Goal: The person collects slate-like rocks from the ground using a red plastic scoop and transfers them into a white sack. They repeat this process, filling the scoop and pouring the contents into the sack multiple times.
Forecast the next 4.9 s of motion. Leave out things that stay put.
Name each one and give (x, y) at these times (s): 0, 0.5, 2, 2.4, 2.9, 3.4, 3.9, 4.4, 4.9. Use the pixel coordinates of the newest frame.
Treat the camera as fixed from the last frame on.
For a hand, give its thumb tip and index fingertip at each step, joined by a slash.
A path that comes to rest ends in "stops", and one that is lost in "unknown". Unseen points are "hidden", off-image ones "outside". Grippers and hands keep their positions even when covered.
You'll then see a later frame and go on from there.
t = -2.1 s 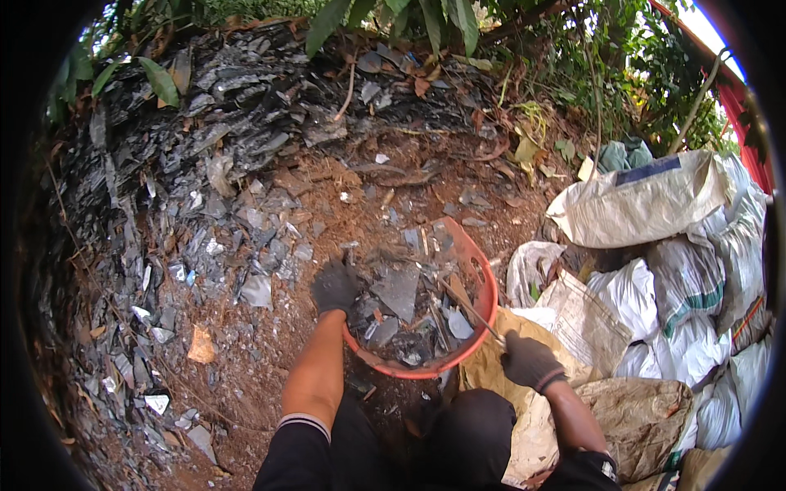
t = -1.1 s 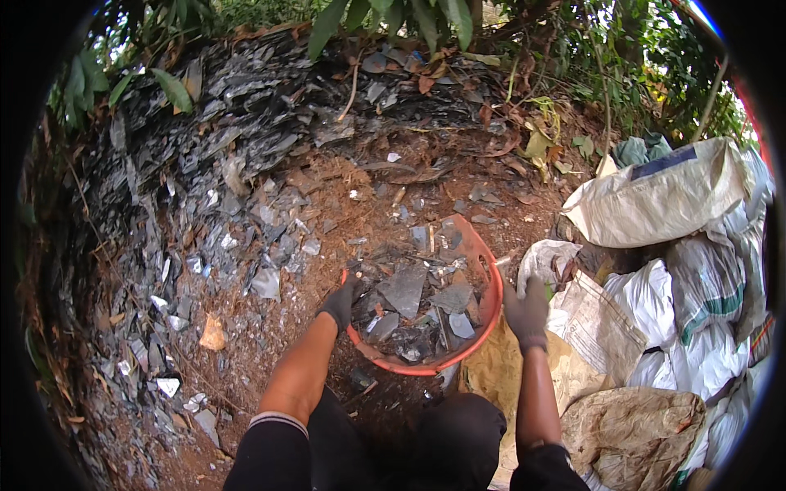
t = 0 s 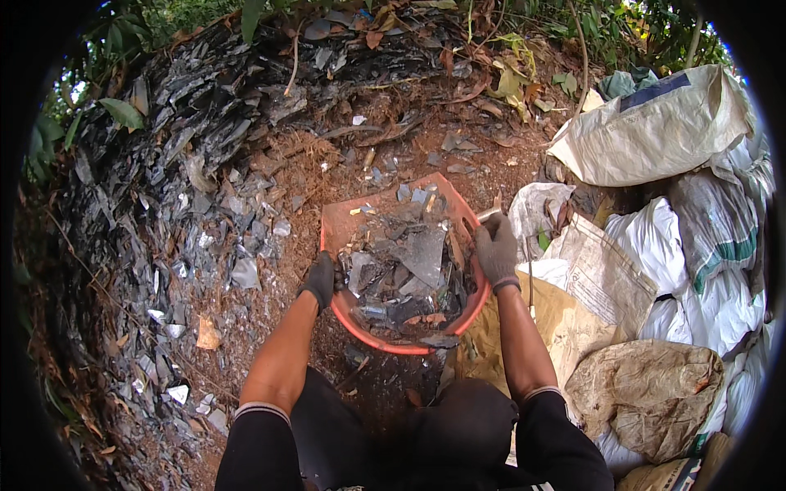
red plastic scoop: (405, 266) (405, 271) (372, 392) outside hidden hidden hidden outside hidden
load of slate pieces: (405, 270) (401, 273) (407, 379) (281, 453) outside outside outside outside outside
left hand: (322, 249)/(332, 271) (326, 253)/(336, 273) (300, 399)/(320, 407) outside outside outside outside outside outside
right hand: (478, 232)/(486, 225) (452, 315)/(448, 306) (464, 302)/(463, 307) (179, 279)/(204, 284) unknown

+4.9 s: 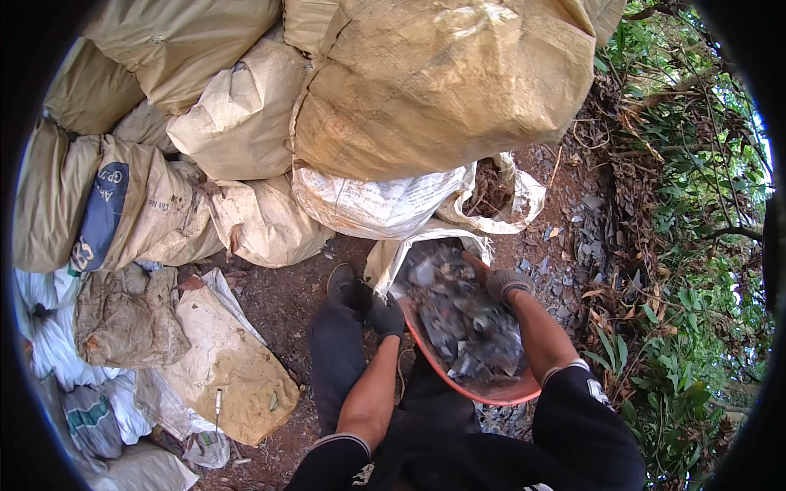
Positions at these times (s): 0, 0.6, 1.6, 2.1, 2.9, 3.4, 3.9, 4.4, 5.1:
red plastic scoop: (473, 334) (500, 332) (513, 305) stops
open white sack of slate: (424, 258) (438, 272) (407, 288) (434, 286) (426, 283) (437, 300) (409, 286) (420, 267) (420, 267)
load of slate pieces: (461, 317) (449, 280) (407, 285) (438, 272) (443, 267) (453, 280) (438, 271) (426, 262) (426, 262)
left hand: (389, 292)/(383, 293) (396, 302)/(392, 306) (397, 336)/(378, 337) (430, 328)/(426, 328) (381, 287)/(352, 275) (417, 291)/(406, 289) (371, 285)/(354, 278) (337, 354)/(320, 335) (389, 268)/(368, 251)
right hand: (487, 273)/(496, 278) (505, 257)/(508, 257) (460, 319)/(467, 312) (507, 287)/(501, 283) (504, 289)/(509, 289) (514, 292)/(511, 290) (491, 280)/(494, 281) (498, 328)/(493, 327) (511, 301)/(511, 303)

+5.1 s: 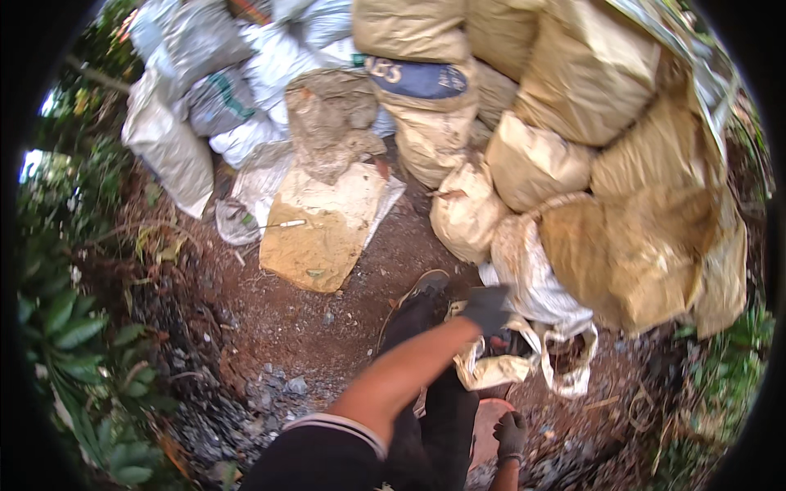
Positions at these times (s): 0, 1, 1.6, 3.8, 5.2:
empty tan sack with white lining: (319, 227) (306, 228) (309, 256) (280, 297) (267, 352)
left hand: (506, 315)/(509, 296) (289, 261)/(298, 257) (286, 313)/(287, 311) (319, 306)/(324, 309) (287, 426)/(277, 430)
right hand: (503, 417)/(500, 419) (406, 268)/(414, 273) (350, 175)/(339, 182) (251, 246)/(238, 252) (240, 320)/(196, 314)

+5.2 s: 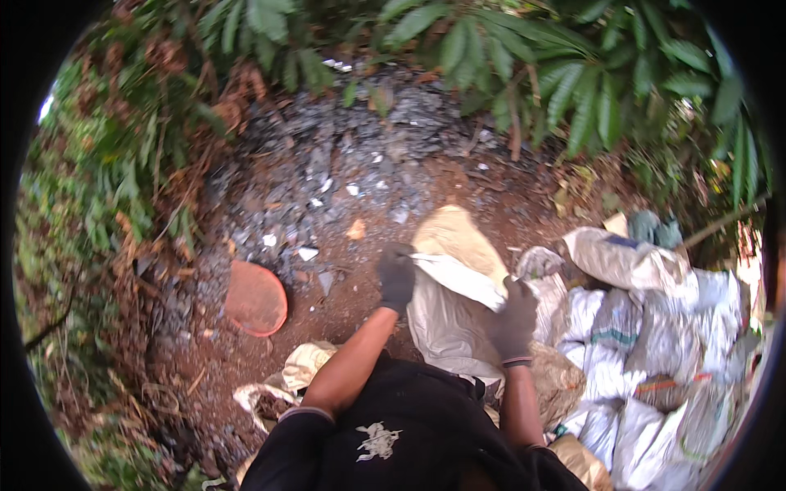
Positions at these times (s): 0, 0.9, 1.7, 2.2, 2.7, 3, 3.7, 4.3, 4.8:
empty tan sack with white lining: (454, 288) (451, 331) (450, 313) (460, 314) (460, 277) (436, 329) (470, 295) (469, 308) (501, 326)
left hand: (403, 260)/(405, 250) (444, 298)/(441, 291) (399, 262)/(402, 253) (459, 253)/(456, 251) (439, 235)/(446, 236) (367, 286)/(378, 292) (457, 264)/(451, 264) (393, 239)/(405, 240) (454, 297)/(462, 294)
right hand: (486, 308)/(513, 284) (488, 285)/(498, 275) (524, 336)/(518, 328) (553, 285)/(554, 288) (491, 305)/(491, 301) (490, 361)/(484, 350) (560, 288)/(556, 294) (527, 346)/(538, 340) (537, 281)/(534, 273)

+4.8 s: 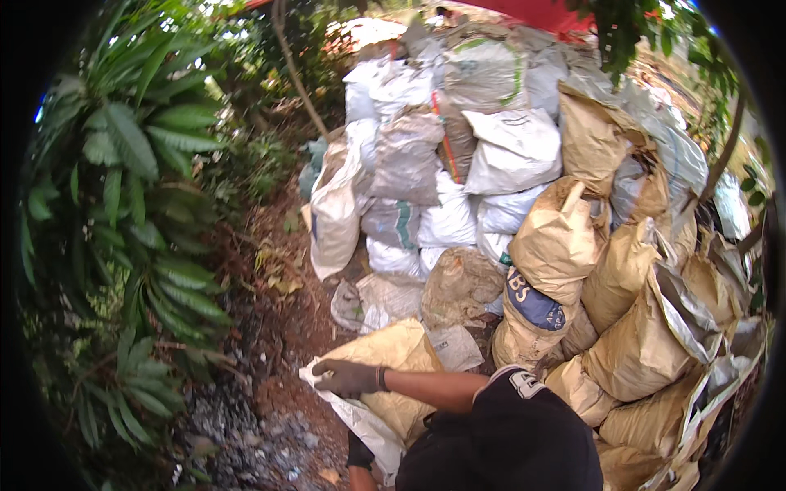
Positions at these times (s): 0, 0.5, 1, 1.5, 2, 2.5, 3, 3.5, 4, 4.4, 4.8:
empty tan sack with white lining: (381, 387) (318, 371) (384, 368) (404, 375) (404, 398) (422, 383) (398, 378) (421, 395) (388, 356) (414, 387) (407, 382)
left hand: (363, 423)/(362, 413) (345, 392)/(350, 386) (334, 419)/(335, 415) (376, 394)/(379, 391) (402, 373)/(409, 371) (398, 402)/(396, 385) (404, 389)/(399, 378) (401, 412)/(398, 393) (376, 367)/(369, 356) (367, 427)/(360, 409) (384, 389)/(370, 368)
right hand: (319, 380)/(319, 373) (353, 386)/(362, 375) (421, 305)/(415, 307) (395, 321)/(398, 307) (425, 361)/(424, 361) (418, 327)/(420, 322) (416, 338)/(416, 332) (424, 347)/(417, 331) (395, 348)/(406, 346) (449, 328)/(452, 319) (392, 320)/(402, 299)

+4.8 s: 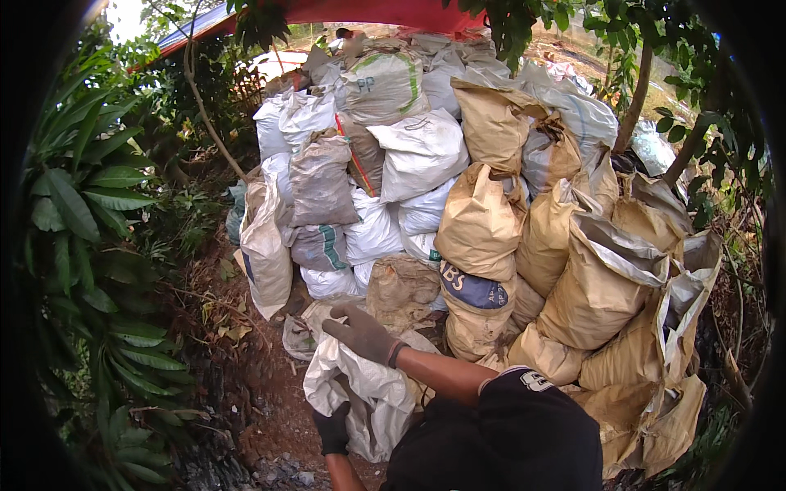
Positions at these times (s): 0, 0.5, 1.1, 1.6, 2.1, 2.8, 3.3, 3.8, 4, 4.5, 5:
empty tan sack with white lining: (366, 393) (361, 401) (378, 389) (377, 381) (363, 346) (387, 375) (413, 360) (369, 362) (348, 347) (319, 344) (312, 392)
left hand: (348, 407)/(329, 391) (309, 422)/(304, 413) (346, 408)/(317, 388) (331, 416)/(316, 412) (349, 370)/(325, 357) (332, 375)/(303, 363) (396, 432)/(353, 421) (329, 422)/(305, 412) (317, 428)/(320, 434) (348, 384)/(343, 388) (323, 411)/(312, 421)
right hand: (331, 336)/(336, 315) (397, 369)/(398, 352) (377, 346)/(369, 338) (420, 320)/(418, 310) (371, 377)/(364, 374) (416, 416)/(413, 411) (417, 322)/(420, 332) (375, 350)/(374, 337) unknown

